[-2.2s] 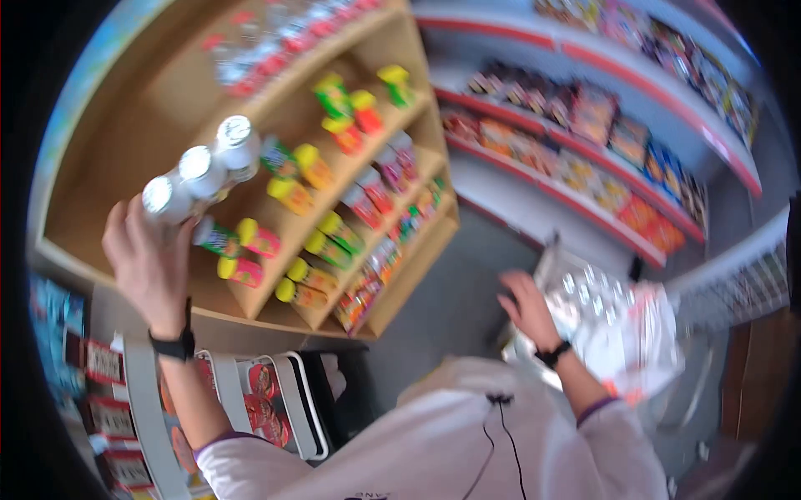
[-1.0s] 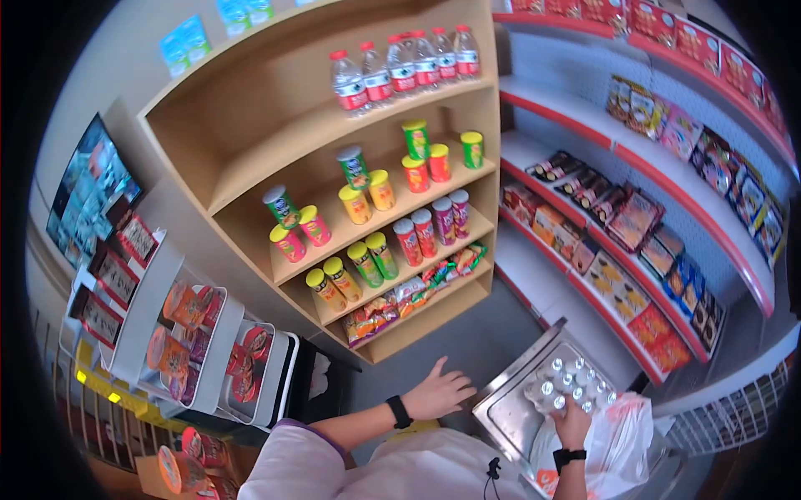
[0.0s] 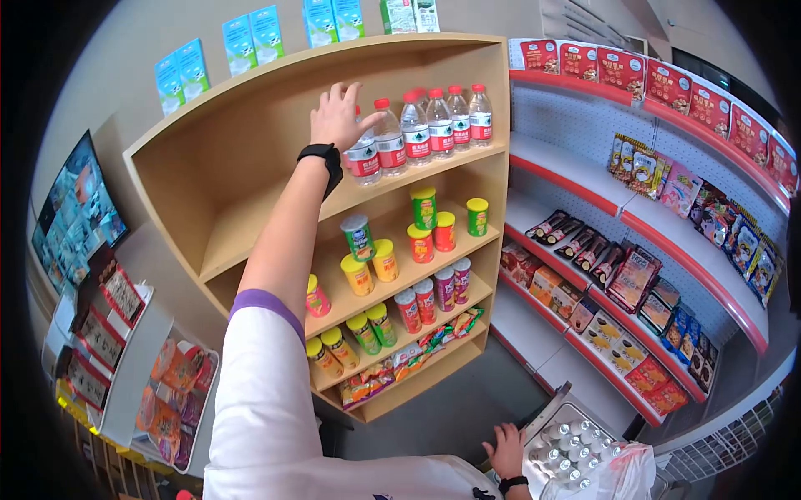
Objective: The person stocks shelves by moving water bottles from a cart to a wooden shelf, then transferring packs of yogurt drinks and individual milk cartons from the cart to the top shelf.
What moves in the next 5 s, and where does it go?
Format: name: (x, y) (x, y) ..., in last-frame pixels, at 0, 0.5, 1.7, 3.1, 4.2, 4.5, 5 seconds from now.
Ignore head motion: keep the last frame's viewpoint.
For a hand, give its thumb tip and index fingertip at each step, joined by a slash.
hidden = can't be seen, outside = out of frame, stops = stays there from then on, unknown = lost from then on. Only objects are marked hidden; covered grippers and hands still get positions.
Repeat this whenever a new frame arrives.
red-capped water bottle: (360, 150) (367, 158) hidden (521, 472) (528, 466) stops
red-capped water bottle: (389, 137) (390, 139) (530, 493) (541, 484) stops
red-capped water bottle: hidden hidden (415, 189) (415, 189) (352, 140) (356, 139) (471, 270)
left hand: (380, 116)/(357, 87) (396, 109)/(378, 100) (543, 498)/(552, 482) (525, 480)/(535, 473) (361, 146)/(324, 126) (369, 139)/(348, 136) (477, 296)/(472, 248)
right hand: (485, 443)/(498, 428) (492, 447)/(494, 440) outside/(550, 482) (537, 491)/(559, 475) (557, 453)/(573, 442) (556, 460)/(577, 450) (543, 440)/(575, 422)

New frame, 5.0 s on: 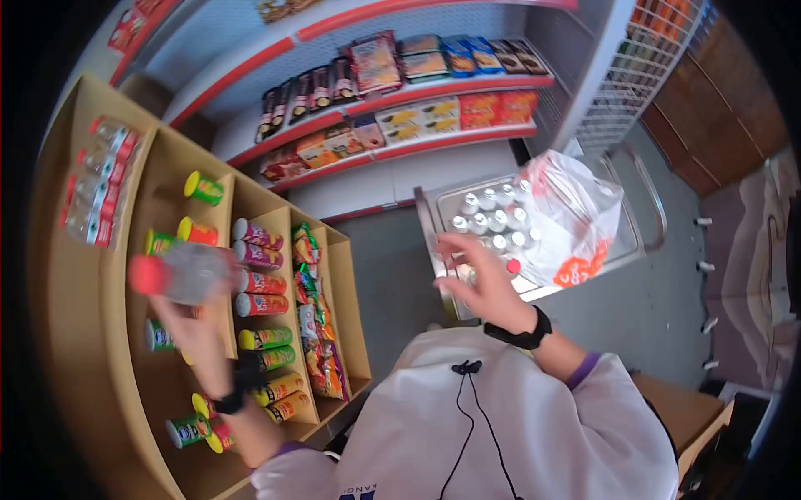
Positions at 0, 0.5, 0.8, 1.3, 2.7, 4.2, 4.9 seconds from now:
red-capped water bottle: (185, 274) (520, 287) (583, 214) (547, 193) stops
red-capped water bottle: (95, 195) (95, 195) (95, 195) (95, 195) (97, 199) (577, 211) (579, 216)
left hand: (214, 282)/(165, 260) (514, 313)/(498, 267) (514, 304)/(503, 270) (383, 326)/(369, 309) (74, 180)/(66, 191) (592, 282)/(599, 256) (603, 276)/(625, 257)
right hand: (435, 286)/(440, 237) (513, 312)/(511, 264) (571, 228)/(585, 202) (544, 202)/(552, 186) (594, 281)/(605, 268) (569, 220)/(584, 198) (557, 305)/(555, 269)

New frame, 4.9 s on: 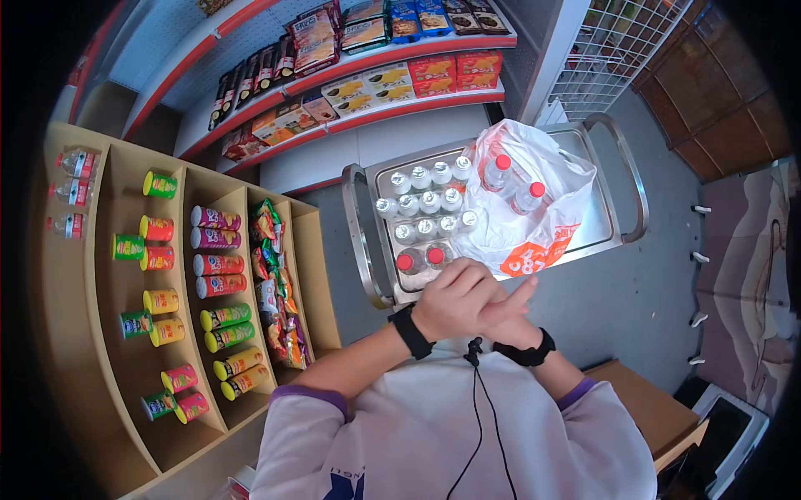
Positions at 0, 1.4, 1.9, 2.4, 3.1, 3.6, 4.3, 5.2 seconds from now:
red-capped water bottle: (65, 225) (65, 225) hidden hidden hidden hidden (483, 251) (485, 242)
red-capped water bottle: (70, 191) (70, 191) (70, 191) (97, 216) (280, 315) (534, 279) (528, 231) (530, 233)
right hand: (458, 315)/(455, 273) (515, 248)/(533, 225) unknown

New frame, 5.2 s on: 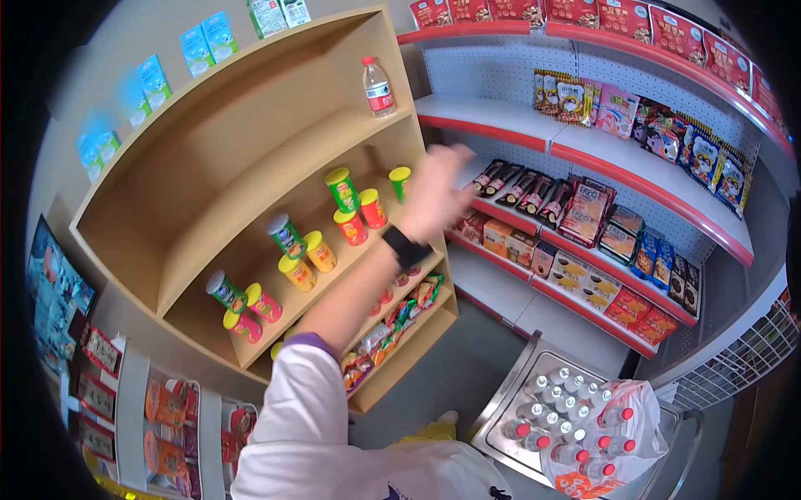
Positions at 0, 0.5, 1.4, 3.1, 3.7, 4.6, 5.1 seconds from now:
red-capped water bottle: (377, 87) (378, 88) (539, 405) hidden hidden (650, 438) (650, 438)
pair of blue milk cartons: (98, 147) (98, 147) (98, 147) (98, 147) (98, 147) (144, 216) (540, 466)
left hand: (469, 192)/(467, 158) (389, 93)/(369, 91) (535, 420)/(557, 381) (396, 400)/(401, 375) (103, 131)/(73, 127) (180, 232)/(140, 206) (511, 481)/(546, 447)
right hand: outside/(574, 496) outside (583, 467)/(614, 449) (669, 417)/(679, 395) (552, 371)/(562, 349) (488, 393)/(510, 362) (535, 469)/(577, 437)

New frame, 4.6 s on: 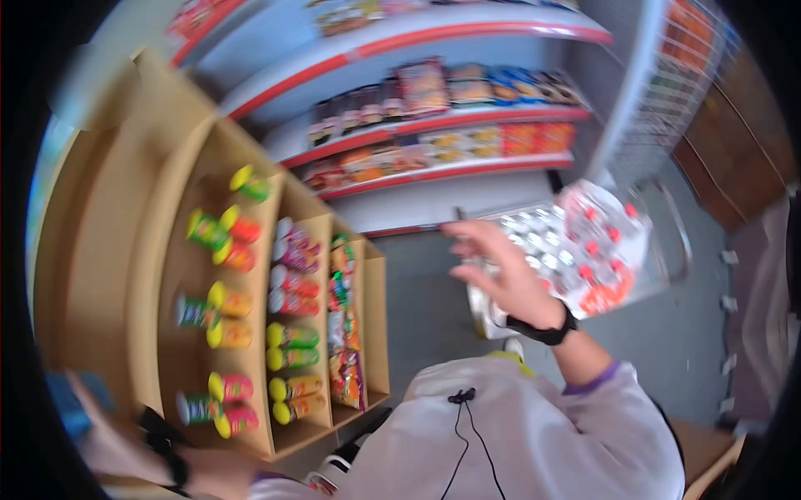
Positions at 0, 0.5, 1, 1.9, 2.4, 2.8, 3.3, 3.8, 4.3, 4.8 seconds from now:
pair of blue milk cartons: (75, 403) (564, 298) (631, 296) (655, 248) hidden hidden hidden (660, 257) stops
pair of blue milk cartons: hidden hidden hidden hidden hidden hidden hidden hidden (576, 269) (634, 285)
right hand: (458, 273)/(451, 229) (562, 304)/(569, 249) (629, 299)/(636, 265) (659, 255)/(660, 237) unknown

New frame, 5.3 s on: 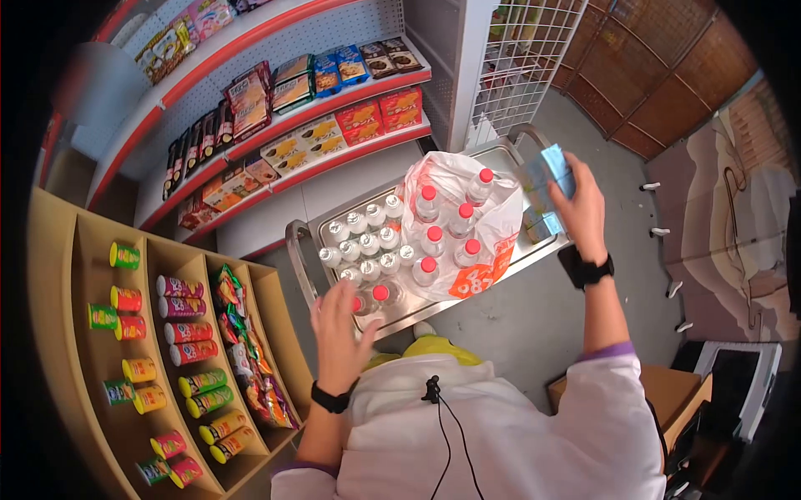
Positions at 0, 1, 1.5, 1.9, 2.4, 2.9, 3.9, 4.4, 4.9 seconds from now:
pair of blue milk cartons: (549, 175) hidden hidden hidden hidden (506, 194) stops
pair of blue milk cartons: hidden hidden hidden hidden hidden (89, 334) (448, 248) (529, 137) (516, 172)
left hand: (380, 327)/(358, 286) (215, 389)/(190, 373) unknown
right hand: (554, 184)/(568, 155) (496, 177)/(500, 157) (400, 189)/(407, 162) unknown

